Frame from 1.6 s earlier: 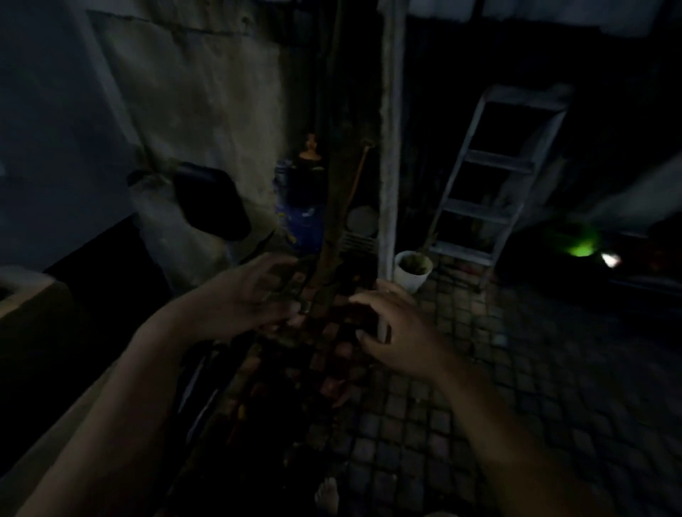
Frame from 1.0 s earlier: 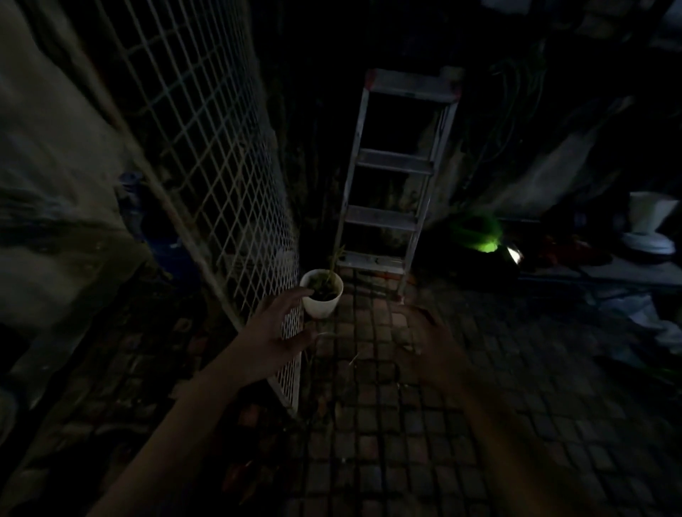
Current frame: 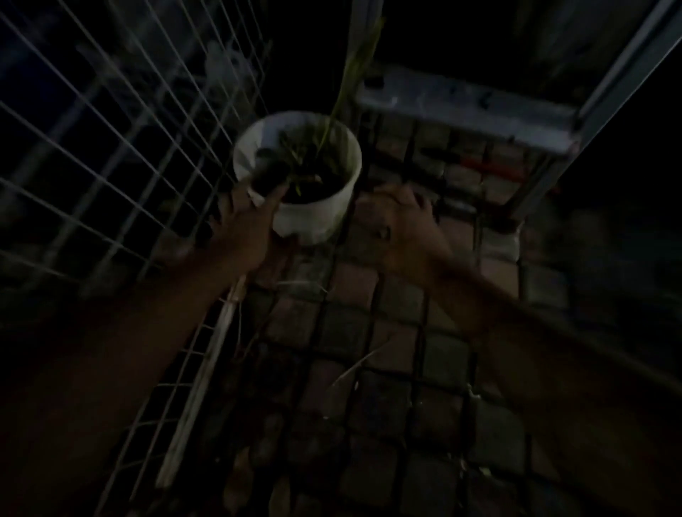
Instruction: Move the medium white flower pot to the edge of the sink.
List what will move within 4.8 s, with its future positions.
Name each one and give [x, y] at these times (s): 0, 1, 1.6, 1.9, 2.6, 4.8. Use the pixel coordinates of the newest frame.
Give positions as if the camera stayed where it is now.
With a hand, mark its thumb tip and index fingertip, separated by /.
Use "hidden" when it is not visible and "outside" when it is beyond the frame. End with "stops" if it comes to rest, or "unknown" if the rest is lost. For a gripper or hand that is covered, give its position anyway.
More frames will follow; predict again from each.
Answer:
white flower pot with snake plant: [300, 178] [298, 200] [289, 218] [292, 219] [291, 216] hidden
left hand: [284, 237]/[284, 187] [271, 256]/[263, 233] [329, 283]/[260, 251] [324, 286]/[248, 257] [311, 289]/[248, 250] unknown
right hand: [360, 239]/[356, 200] [330, 237]/[319, 226] [361, 234]/[345, 232] [357, 239]/[356, 224] [316, 289]/[349, 231] unknown

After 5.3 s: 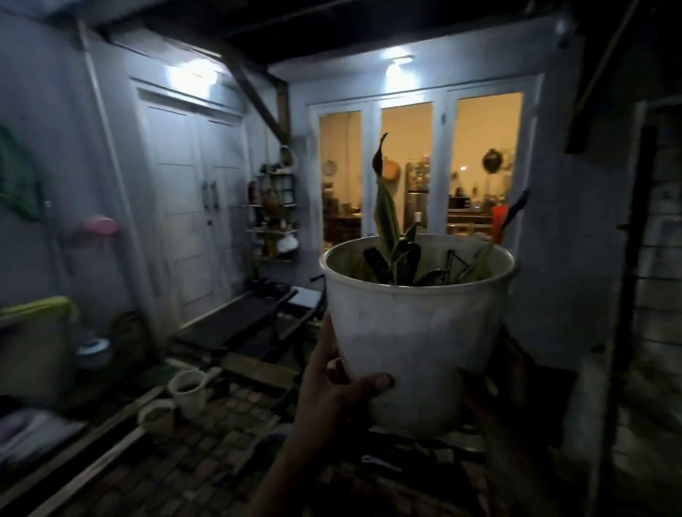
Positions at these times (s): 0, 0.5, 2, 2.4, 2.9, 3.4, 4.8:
white flower pot with snake plant: hidden [287, 304] [102, 302] [85, 324] [101, 419] [112, 457] [114, 451]

